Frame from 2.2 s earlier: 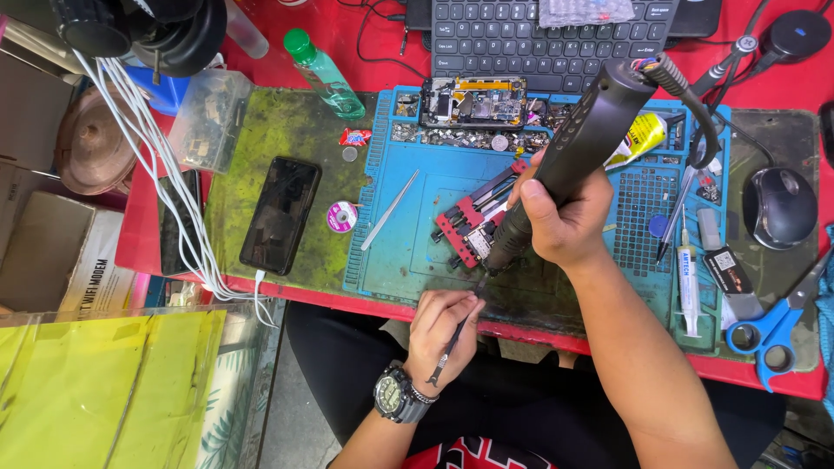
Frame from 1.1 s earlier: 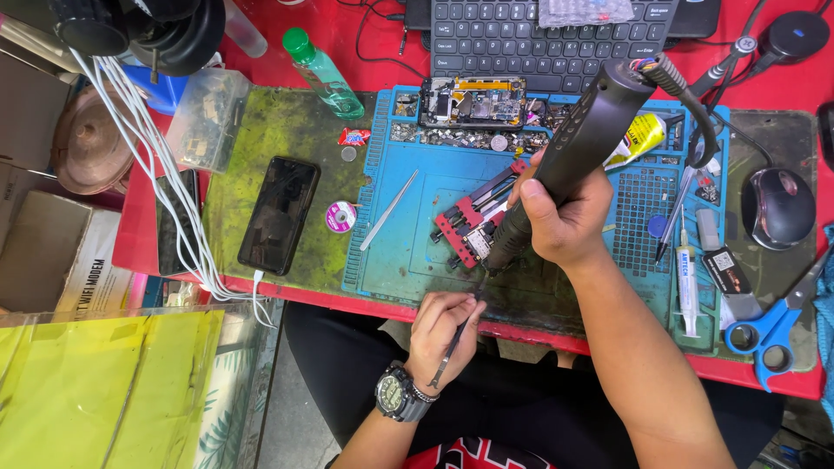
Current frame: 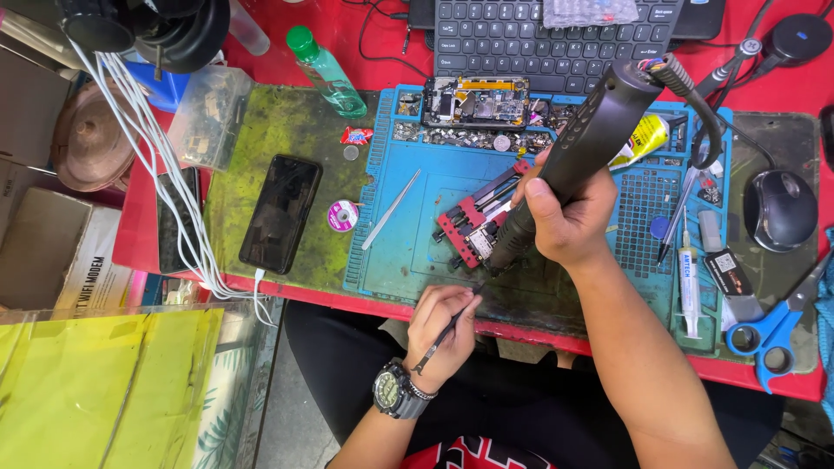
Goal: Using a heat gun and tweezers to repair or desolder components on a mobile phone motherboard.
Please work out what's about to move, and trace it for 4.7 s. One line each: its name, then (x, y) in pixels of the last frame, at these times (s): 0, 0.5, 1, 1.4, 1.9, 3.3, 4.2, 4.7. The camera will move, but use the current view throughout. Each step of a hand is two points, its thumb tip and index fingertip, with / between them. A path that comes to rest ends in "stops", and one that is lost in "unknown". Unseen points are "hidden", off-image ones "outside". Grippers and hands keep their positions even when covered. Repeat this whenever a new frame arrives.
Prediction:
black hot air gun: (579, 154) (577, 153) (581, 161) (578, 162) (582, 159) (561, 183) stops
right hand: (534, 179)/(532, 165) (533, 178)/(532, 166) (533, 183)/(538, 167) (532, 184)/(536, 168) (536, 180)/(536, 175) (509, 211)/(510, 218) stops

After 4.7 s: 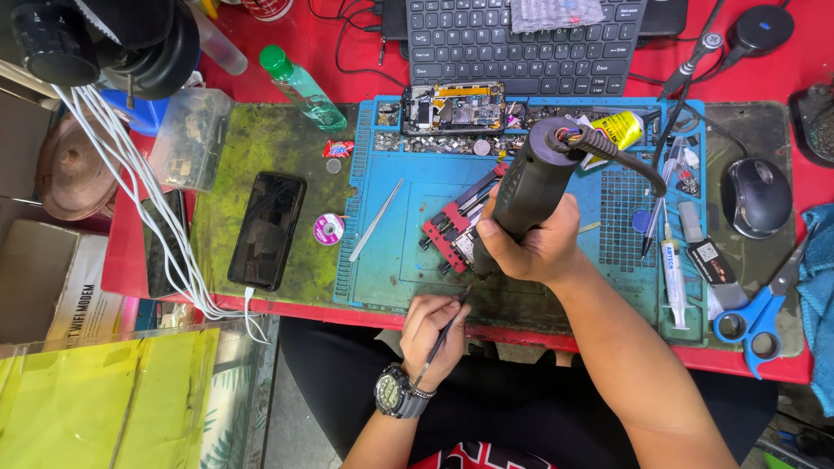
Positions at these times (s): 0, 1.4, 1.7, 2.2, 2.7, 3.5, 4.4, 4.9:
black hot air gun: (530, 189) (534, 185) (534, 185) (540, 182) (541, 178) stops
right hand: (481, 219)/(488, 221) (484, 216)/(491, 226) (484, 217)/(490, 223) (487, 214)/(494, 224) (486, 211)/(487, 187) (487, 214)/(489, 195) (485, 209)/(490, 203) (482, 210)/(488, 206)

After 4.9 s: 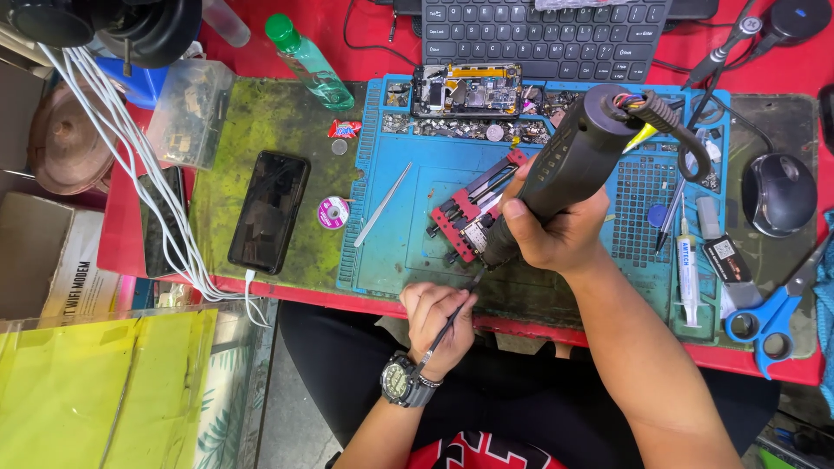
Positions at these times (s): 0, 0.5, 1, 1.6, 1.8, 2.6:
black hot air gun: (567, 165) (565, 169) (556, 171) (535, 211) (530, 219) (530, 217)
right hand: (499, 200)/(506, 196) (500, 203)/(508, 190) (494, 210)/(500, 192) (483, 241)/(490, 226) (483, 252)/(492, 238) (481, 247)/(494, 236)

